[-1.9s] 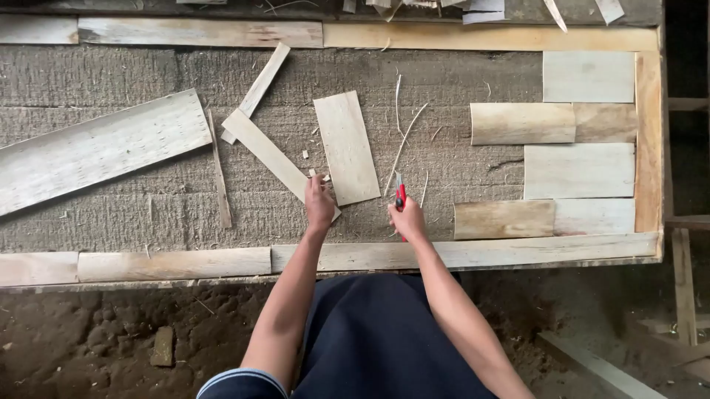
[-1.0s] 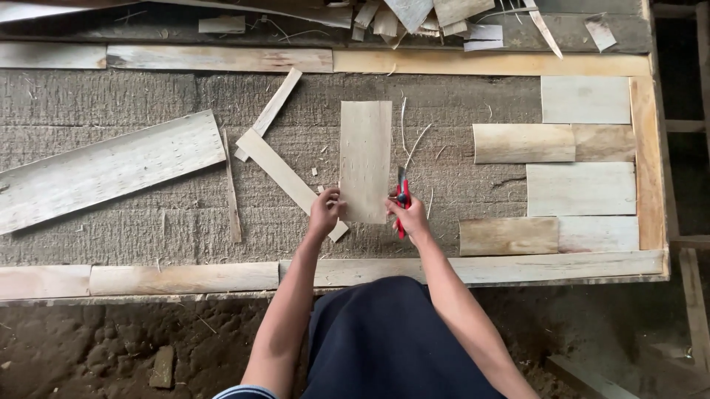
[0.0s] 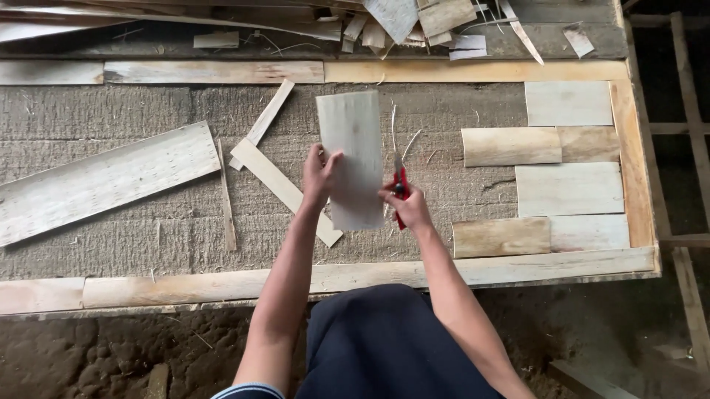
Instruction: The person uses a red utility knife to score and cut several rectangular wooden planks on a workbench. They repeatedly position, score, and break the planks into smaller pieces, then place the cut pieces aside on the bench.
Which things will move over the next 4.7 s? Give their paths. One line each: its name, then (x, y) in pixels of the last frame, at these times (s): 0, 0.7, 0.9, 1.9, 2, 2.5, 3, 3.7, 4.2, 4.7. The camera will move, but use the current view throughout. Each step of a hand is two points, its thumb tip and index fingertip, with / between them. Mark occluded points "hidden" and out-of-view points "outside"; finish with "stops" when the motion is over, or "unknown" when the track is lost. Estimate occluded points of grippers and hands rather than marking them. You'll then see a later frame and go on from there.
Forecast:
red utility knife: (399, 190) (398, 187) (391, 175) (357, 129) (359, 132) (364, 150) (367, 164) (376, 194) (381, 214) (389, 236)
pale rectangular wooden plank: (352, 160) (351, 180) stops
left hand: (334, 153)/(326, 150) (348, 182)/(337, 154) (356, 182)/(351, 146) stops
right hand: (378, 196)/(386, 191) (388, 182)/(389, 192) (383, 174)/(385, 180) (348, 138)/(359, 140) (351, 142)/(360, 144) (359, 160)/(368, 162) (363, 176)/(371, 178) (367, 209)/(378, 205) (375, 226)/(384, 223) (385, 247)/(393, 246)

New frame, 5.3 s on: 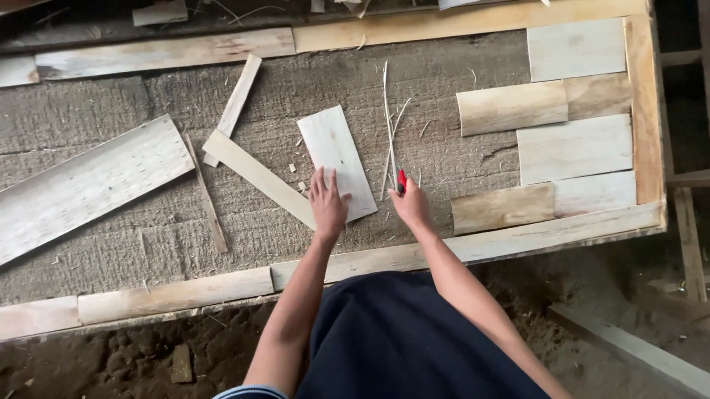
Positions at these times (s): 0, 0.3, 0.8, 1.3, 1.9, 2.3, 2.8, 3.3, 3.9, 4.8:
red utility knife: (401, 182) (384, 186) (391, 189) (399, 158) (385, 149) (352, 154) (352, 165) (363, 163) (393, 156) (363, 112)
pale rectangular wooden plank: (337, 164) (337, 166) (347, 168) (323, 159) (314, 189) (317, 186) (303, 174) (321, 167) (352, 157) (349, 158)
long curved wood sliver: (392, 140) (392, 140) (392, 140) (393, 139) (371, 126) (327, 131) (328, 133) (311, 136) (287, 139) (287, 139)
long straight wood sliver: (392, 144) (390, 145) (390, 145) (390, 149) (367, 124) (276, 101) stops
left hand: (350, 196)/(334, 171) (329, 205)/(329, 182) (341, 200)/(345, 185) (293, 165)/(294, 164) (286, 184)/(286, 185) (289, 176)/(289, 176) (271, 171)/(271, 171) (294, 156)/(291, 154) (338, 163)/(320, 143) (364, 171)/(355, 133)
right hand: (388, 193)/(399, 194) (370, 204)/(381, 199) (378, 190)/(381, 196) (382, 177)/(395, 173) (375, 163)/(380, 157) (338, 166)/(349, 163) (349, 179)/(355, 174) (344, 175)/(354, 172) (378, 165)/(383, 163) (360, 125)/(369, 124)

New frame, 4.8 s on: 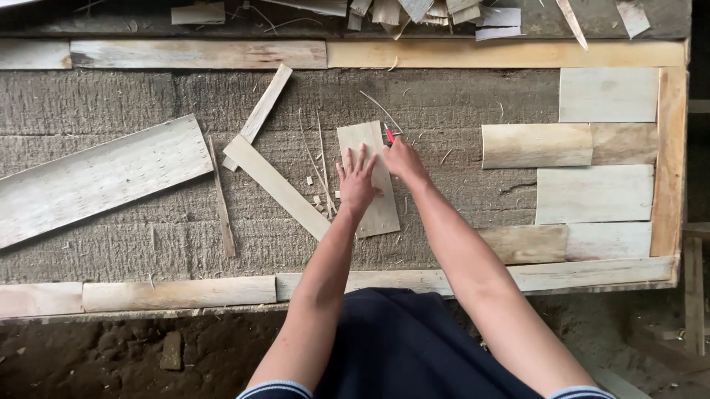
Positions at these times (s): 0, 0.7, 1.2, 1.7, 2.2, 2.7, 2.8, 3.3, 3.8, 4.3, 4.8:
red utility knife: (389, 137) (389, 164) (395, 196) (401, 220) (406, 244) (418, 212) (412, 211) (430, 209) (405, 202) (397, 172) (378, 136)
left hand: (382, 195)/(378, 156) (378, 192)/(376, 156) (380, 194)/(376, 156) (379, 191)/(377, 154) (378, 191)/(375, 153) (359, 216)/(349, 205) (362, 217)/(351, 206) (387, 210)/(378, 196) (372, 219)/(366, 190) (364, 204)/(359, 171) (369, 201)/(364, 163)
right hand: (385, 150)/(393, 149) (384, 178)/(394, 175) (386, 211)/(395, 211) (395, 235)/(404, 228) (399, 256)/(406, 257) (410, 220)/(414, 225) (405, 223)/(409, 225) (415, 205)/(417, 209) (389, 211)/(394, 207) (388, 176)/(392, 185) (372, 148)/(382, 147)

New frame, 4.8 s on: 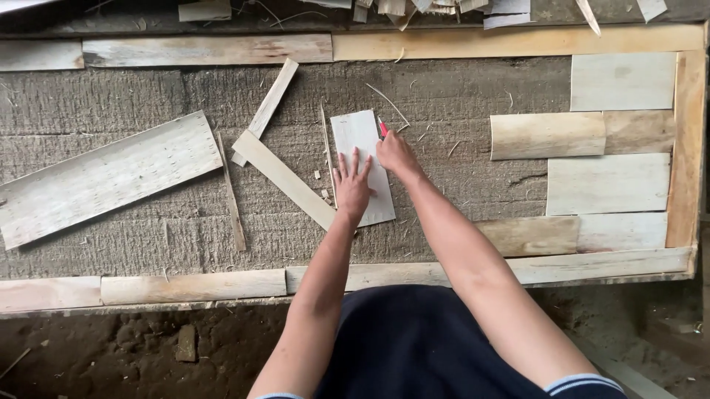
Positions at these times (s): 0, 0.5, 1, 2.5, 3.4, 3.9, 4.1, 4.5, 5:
red utility knife: (384, 131) (382, 130) (384, 153) (392, 202) (400, 242) (424, 261) (432, 262) (438, 247) (477, 213)
pale rectangular wooden plank: (363, 168) (362, 167) (362, 168) (358, 167) (361, 166) (364, 166) (366, 167) (356, 139) (469, 184)
left hand: (375, 196)/(371, 158) (374, 195)/(370, 158) (373, 195)/(370, 160) (373, 192)/(369, 155) (374, 191)/(367, 156) (382, 205)/(349, 184) (372, 198)/(346, 177) (358, 181)/(354, 179) (464, 241)/(469, 222)
right hand: (378, 143)/(388, 142) (377, 143)/(386, 141) (380, 166)/(387, 164) (383, 219)/(391, 214) (393, 255)/(401, 251) (417, 268)/(422, 272) (424, 269)/(427, 273) (422, 252)/(428, 255) (458, 224)/(464, 215)

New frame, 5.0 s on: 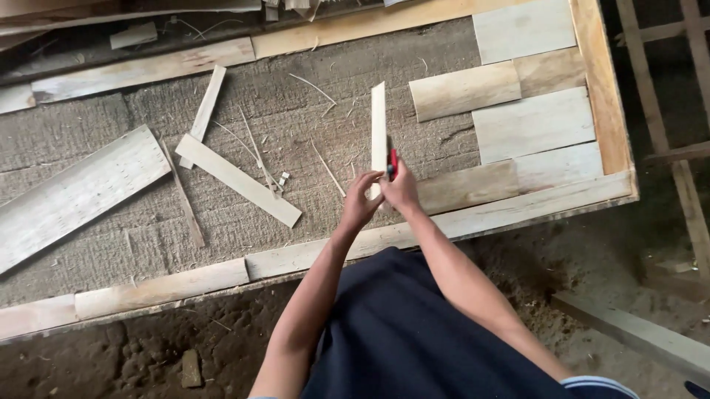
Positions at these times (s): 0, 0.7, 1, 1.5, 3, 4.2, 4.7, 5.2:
red utility knife: (393, 164) (308, 179) (349, 133) (290, 146) (382, 139) (423, 92) (421, 81) (426, 82)
pale rectangular wooden plank: (378, 139) (294, 169) (346, 111) (274, 130) (285, 159) (360, 110) (360, 101) (361, 101)
left hand: (386, 192)/(385, 173) (278, 220)/(283, 213) (267, 221)/(273, 213) (262, 221)/(271, 206) (240, 175)/(238, 168) (334, 144)/(305, 122) (335, 137)/(308, 116) (335, 139)/(309, 116)
right hand: (377, 178)/(383, 169) (303, 198)/(306, 186) (338, 154)/(345, 141) (276, 168)/(283, 152) (357, 141)/(365, 135) (412, 101)/(412, 95) (413, 89)/(412, 87) (418, 95)/(418, 93)

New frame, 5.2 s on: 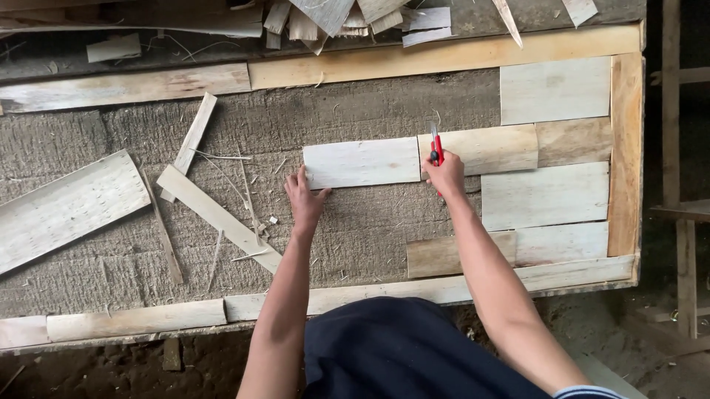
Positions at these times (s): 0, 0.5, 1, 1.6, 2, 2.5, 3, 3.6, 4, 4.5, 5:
red utility knife: (436, 153) (436, 179) (438, 179) (439, 180) (439, 180) (439, 181) (440, 184) (403, 225) (366, 242) (278, 263) (246, 260)
narrow beige wooden slat: (221, 222) (221, 222) (221, 222) (221, 222) (221, 222) (221, 222) (221, 222) (217, 222) (212, 228) (204, 239) (190, 207)
left hand: (331, 193)/(304, 166) (331, 193)/(305, 168) (331, 193)/(305, 168) (332, 194)/(307, 170) (332, 194)/(306, 170) (333, 194)/(307, 170) (330, 198)/(305, 176) (282, 254)/(251, 254) (263, 260)/(233, 259) (254, 267)/(210, 259) (218, 255)/(213, 251)
right hand: (425, 165)/(425, 162) (421, 188)/(425, 188) (422, 187)/(425, 187) (424, 188)/(427, 187) (423, 188)/(426, 186) (423, 188)/(427, 187) (423, 190)/(426, 189) (387, 232)/(390, 230) (352, 247)/(356, 248) (273, 278)/(284, 280) (234, 279)/(242, 276)

